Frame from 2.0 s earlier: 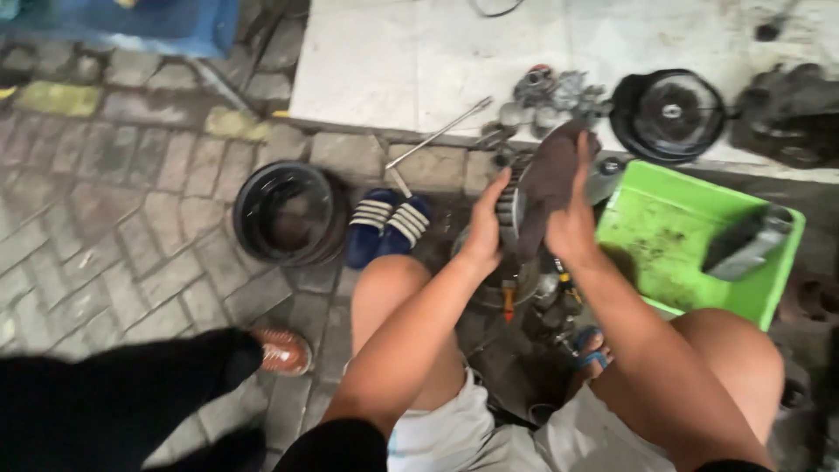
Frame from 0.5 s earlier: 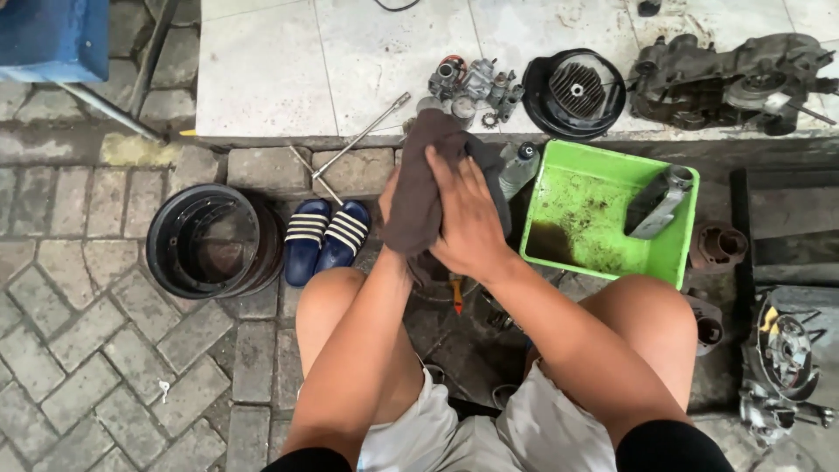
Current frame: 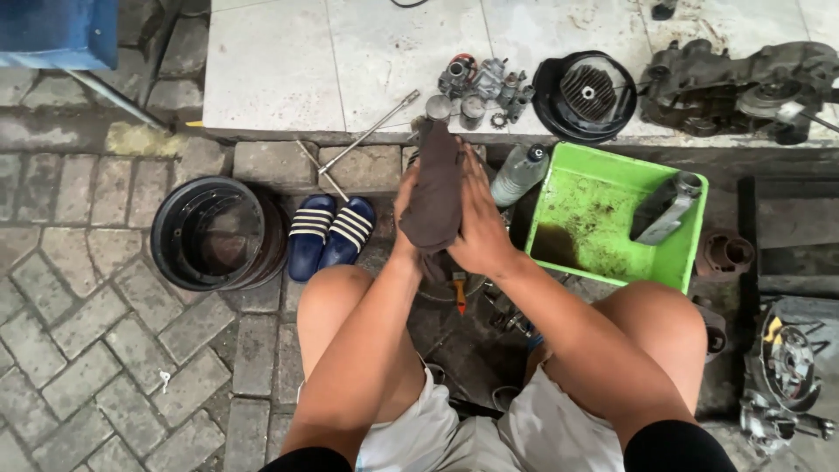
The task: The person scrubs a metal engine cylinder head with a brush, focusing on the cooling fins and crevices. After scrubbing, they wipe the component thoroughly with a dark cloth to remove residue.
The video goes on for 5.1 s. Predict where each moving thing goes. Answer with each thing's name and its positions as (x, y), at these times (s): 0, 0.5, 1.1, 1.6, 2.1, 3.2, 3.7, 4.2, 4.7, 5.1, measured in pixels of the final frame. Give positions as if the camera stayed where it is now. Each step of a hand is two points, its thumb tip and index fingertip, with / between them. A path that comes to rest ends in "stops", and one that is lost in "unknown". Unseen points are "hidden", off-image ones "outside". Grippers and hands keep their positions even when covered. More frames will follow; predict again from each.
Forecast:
dark brown cloth: (434, 186) (423, 194) (452, 196) (456, 196) (452, 202) (457, 208) (455, 210) (451, 208) (469, 200) (461, 194)
left hand: (404, 156)/(419, 164) (399, 153)/(411, 175) (424, 141)/(440, 151) (417, 145)/(423, 149) (408, 157)/(438, 162) (399, 157)/(424, 163) (404, 159)/(425, 167) (393, 149)/(419, 157) (408, 154)/(419, 164) (441, 204)/(420, 173)
right hand: (431, 212)/(455, 156) (429, 241)/(433, 228) (442, 248)/(446, 193) (432, 252)/(436, 203) (426, 254)/(430, 211) (423, 250)/(424, 217) (421, 247)/(420, 221) (427, 238)/(423, 219) (432, 223)/(426, 211) (430, 225)/(423, 217)

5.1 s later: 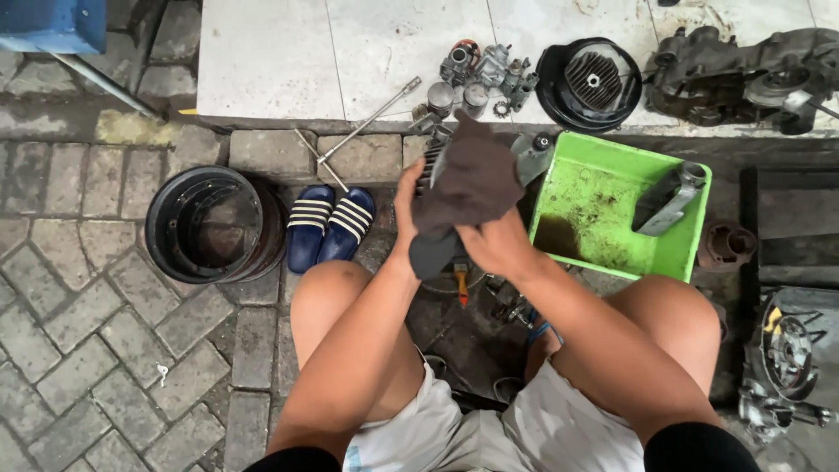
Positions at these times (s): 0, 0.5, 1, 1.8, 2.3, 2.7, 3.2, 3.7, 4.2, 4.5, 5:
finned metal cylinder head: (446, 170) (438, 166) (434, 169) (430, 195) (412, 161) (420, 155) (445, 171) (489, 148) (440, 172) (440, 166) (439, 179)
dark brown cloth: (468, 184) (462, 175) (471, 190) (451, 171) (462, 173) (549, 171) (465, 178) (528, 186) (496, 181) (499, 191) (482, 146)
left hand: (446, 194)/(424, 162) (403, 165)/(428, 161) (398, 134)/(415, 149) (408, 152)/(423, 157) (363, 134)/(386, 142) (362, 128)/(388, 132) (415, 148)/(439, 156) (442, 155)/(440, 153) (408, 144)/(420, 148) (428, 189)/(418, 166) (429, 212)/(421, 174)
right hand: (436, 215)/(429, 208) (436, 191)/(425, 192) (464, 204)/(450, 211) (437, 231)/(430, 208) (479, 212)/(496, 238) (584, 168)/(560, 167) (458, 244)/(459, 217) (512, 161)/(527, 142) (454, 169)/(476, 160) (471, 144)/(485, 154) (442, 197)/(464, 172)

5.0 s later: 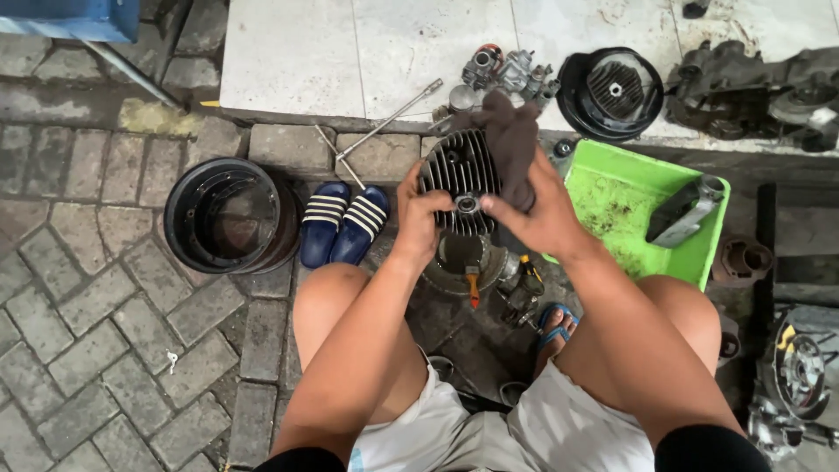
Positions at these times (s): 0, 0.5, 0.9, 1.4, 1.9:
dark brown cloth: (511, 151) (521, 180) (486, 149) (483, 179) (487, 186)
left hand: (451, 214)/(445, 175) (460, 215)/(455, 175) (467, 208)/(460, 162) (477, 202)/(459, 174) (478, 193)/(443, 163)
right hand: (468, 199)/(490, 176) (494, 177)/(523, 189) (488, 205)/(484, 177) (482, 185)/(490, 168) (478, 183)/(478, 168)

